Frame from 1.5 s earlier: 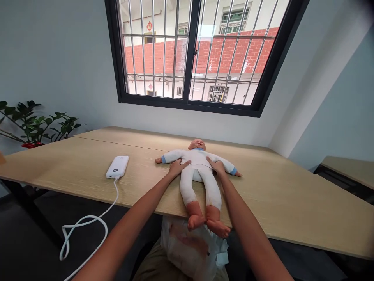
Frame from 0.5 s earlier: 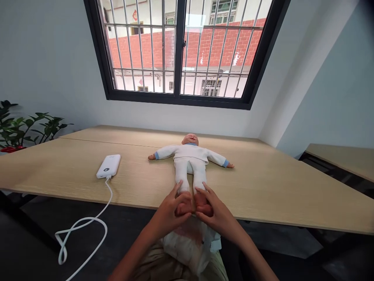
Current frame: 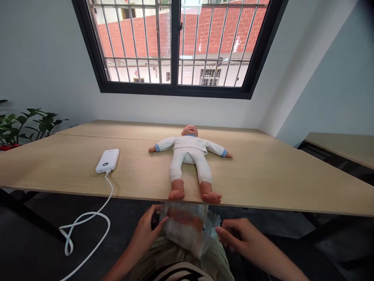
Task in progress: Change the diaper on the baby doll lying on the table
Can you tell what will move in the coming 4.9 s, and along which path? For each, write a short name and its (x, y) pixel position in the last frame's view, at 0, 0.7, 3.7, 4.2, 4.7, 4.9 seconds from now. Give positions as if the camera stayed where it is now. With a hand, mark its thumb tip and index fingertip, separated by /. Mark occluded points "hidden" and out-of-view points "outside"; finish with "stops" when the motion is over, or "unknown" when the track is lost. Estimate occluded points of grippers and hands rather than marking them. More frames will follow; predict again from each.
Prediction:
white disposable diaper: (187, 227) (188, 240) hidden (256, 204) (256, 216) (251, 217)
right hand: (217, 228)/(223, 245) (215, 243)/(210, 230) unknown

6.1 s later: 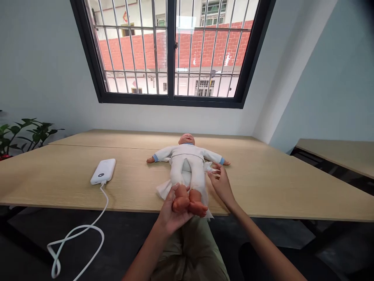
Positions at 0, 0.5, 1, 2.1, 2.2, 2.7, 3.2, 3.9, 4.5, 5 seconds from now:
white disposable diaper: (187, 187) (187, 187) (187, 187) (187, 162) (187, 162) (187, 162) stops
left hand: (178, 186)/(189, 186) (173, 196)/(162, 175) (155, 190)/(160, 175) unknown
right hand: (207, 172)/(209, 166) (193, 194)/(192, 199) (206, 188)/(194, 186) (196, 153)/(197, 155) unknown

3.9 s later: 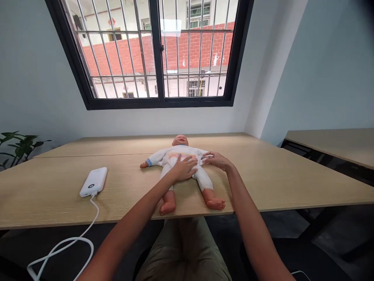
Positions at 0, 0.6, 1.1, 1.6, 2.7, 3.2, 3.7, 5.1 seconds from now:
white disposable diaper: (183, 165) (183, 165) (182, 166) (183, 166) (180, 165) (181, 165) (181, 165) (175, 168)
right hand: (204, 162)/(203, 156) (197, 154)/(202, 152) (190, 155)/(196, 154) unknown

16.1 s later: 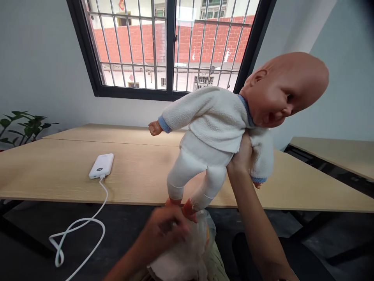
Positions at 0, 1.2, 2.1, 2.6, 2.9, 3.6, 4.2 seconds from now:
white disposable diaper: (186, 251) (183, 228) stops

